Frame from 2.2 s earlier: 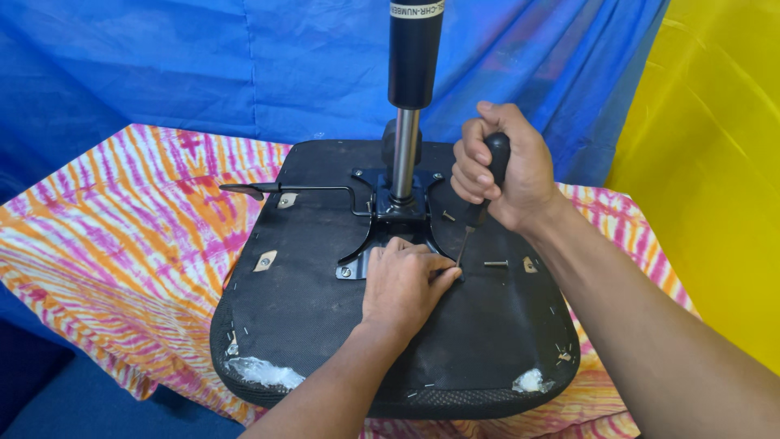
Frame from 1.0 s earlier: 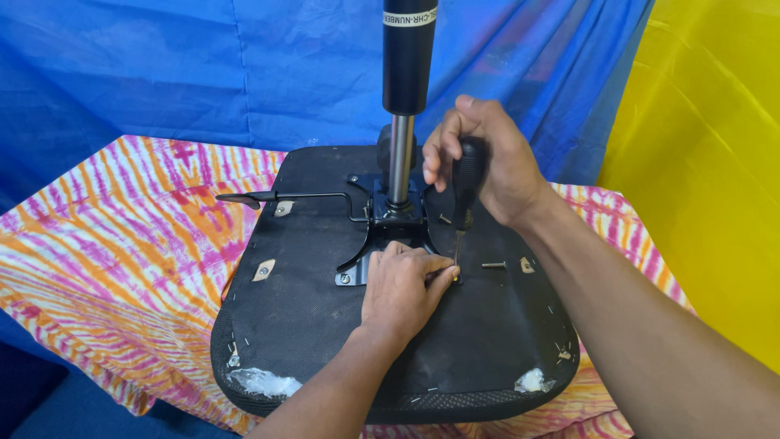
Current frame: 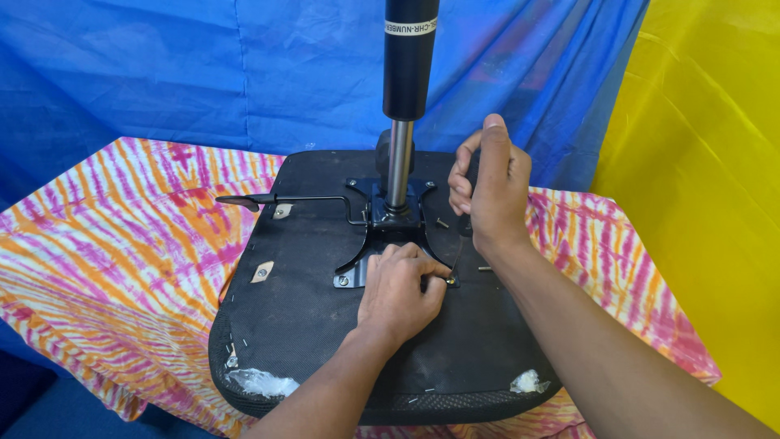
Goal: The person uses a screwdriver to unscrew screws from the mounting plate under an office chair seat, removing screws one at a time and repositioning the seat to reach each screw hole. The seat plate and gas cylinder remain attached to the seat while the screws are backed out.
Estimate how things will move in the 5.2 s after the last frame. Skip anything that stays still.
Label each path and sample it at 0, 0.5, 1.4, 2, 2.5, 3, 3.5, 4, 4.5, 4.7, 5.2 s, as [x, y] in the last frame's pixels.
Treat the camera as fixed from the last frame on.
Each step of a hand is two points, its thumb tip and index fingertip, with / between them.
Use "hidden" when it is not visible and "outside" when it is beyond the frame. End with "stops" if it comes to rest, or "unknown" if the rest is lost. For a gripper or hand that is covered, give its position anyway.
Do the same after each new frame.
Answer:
black-handled screwdriver: [467, 217] [472, 215] [473, 215] [643, 314] [633, 405] [643, 410] [661, 425] [650, 364] [622, 392] [629, 398] [659, 417]
black office chair seat with gas cylinder: [392, 250] [392, 250] [392, 250] [392, 250] [400, 257] [425, 260] [427, 255] [399, 272] stops
long silver screw: [484, 268] [484, 268] [484, 268] [484, 268] [484, 268] [484, 268] [484, 268] [484, 268] [493, 309] [529, 329] [549, 353]
left hand: [434, 277]/[448, 274] [429, 278]/[446, 273] [430, 278]/[443, 275] [417, 271]/[428, 272] [365, 274]/[378, 265] [433, 425]/[440, 316] [405, 428]/[427, 325] [468, 355]/[454, 312] [502, 317]/[500, 307] [536, 341]/[530, 330] [554, 364]/[551, 354]
right hand: [498, 117]/[466, 164] [496, 128]/[472, 156] [490, 152]/[474, 158] [567, 257]/[582, 283] [551, 319]/[570, 354] [565, 321]/[577, 358] [561, 357]/[568, 388] [565, 335]/[574, 341] [536, 335]/[543, 342] [551, 338]/[547, 344] [568, 359]/[578, 373]

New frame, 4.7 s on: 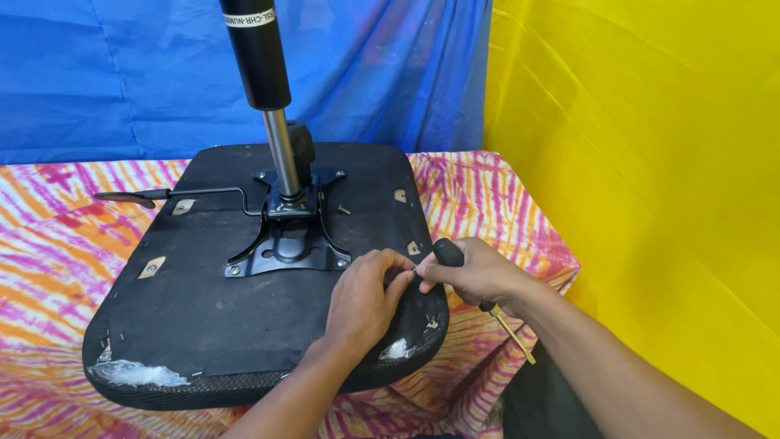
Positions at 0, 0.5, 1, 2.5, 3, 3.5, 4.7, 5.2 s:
black-handled screwdriver: [485, 304] [502, 311] [502, 311] [436, 224] [428, 217] [432, 219] [422, 221] [421, 217]
long silver screw: [413, 270] [429, 285] [422, 291] [413, 283] stops
left hand: [409, 276]/[406, 268] [424, 290]/[423, 284] [429, 304]/[412, 291] [413, 295]/[410, 282] [412, 293]/[408, 281] [416, 294]/[409, 277] [410, 290]/[404, 276] [407, 291]/[404, 277]
right hand: [423, 271]/[423, 277] [434, 284]/[446, 294] [426, 287]/[443, 299] [412, 151]/[427, 185] [462, 122]/[413, 167] [461, 126]/[427, 176] [436, 136]/[413, 169] [442, 116]/[403, 166]

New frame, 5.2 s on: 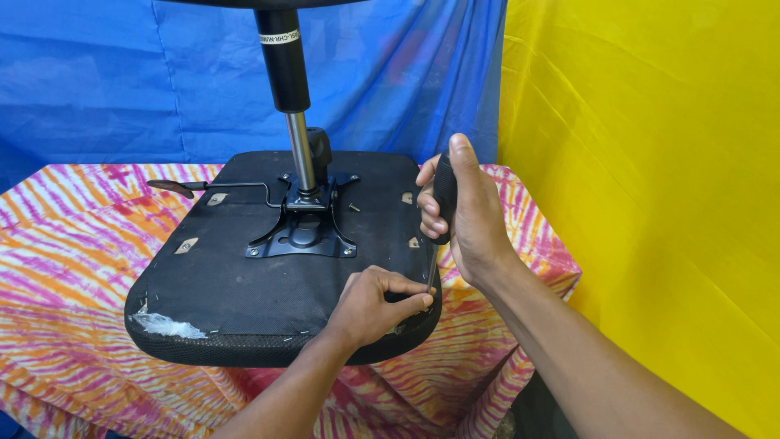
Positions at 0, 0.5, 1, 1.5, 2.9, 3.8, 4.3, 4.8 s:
right hand: [464, 140]/[428, 182] [468, 145]/[431, 176] [440, 155]/[433, 170] [428, 156]/[421, 173] [448, 157]/[440, 173] [419, 173]/[437, 180] [453, 151]/[425, 173] [426, 165]/[430, 181]

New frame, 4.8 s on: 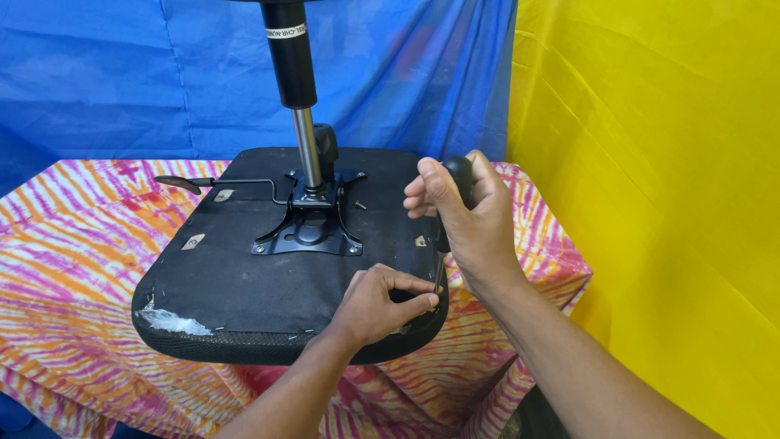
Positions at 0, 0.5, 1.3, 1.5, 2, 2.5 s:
right hand: [431, 162]/[435, 179] [484, 150]/[434, 174] [455, 153]/[437, 180] [487, 155]/[431, 176] [437, 168]/[440, 179] [467, 156]/[433, 176]

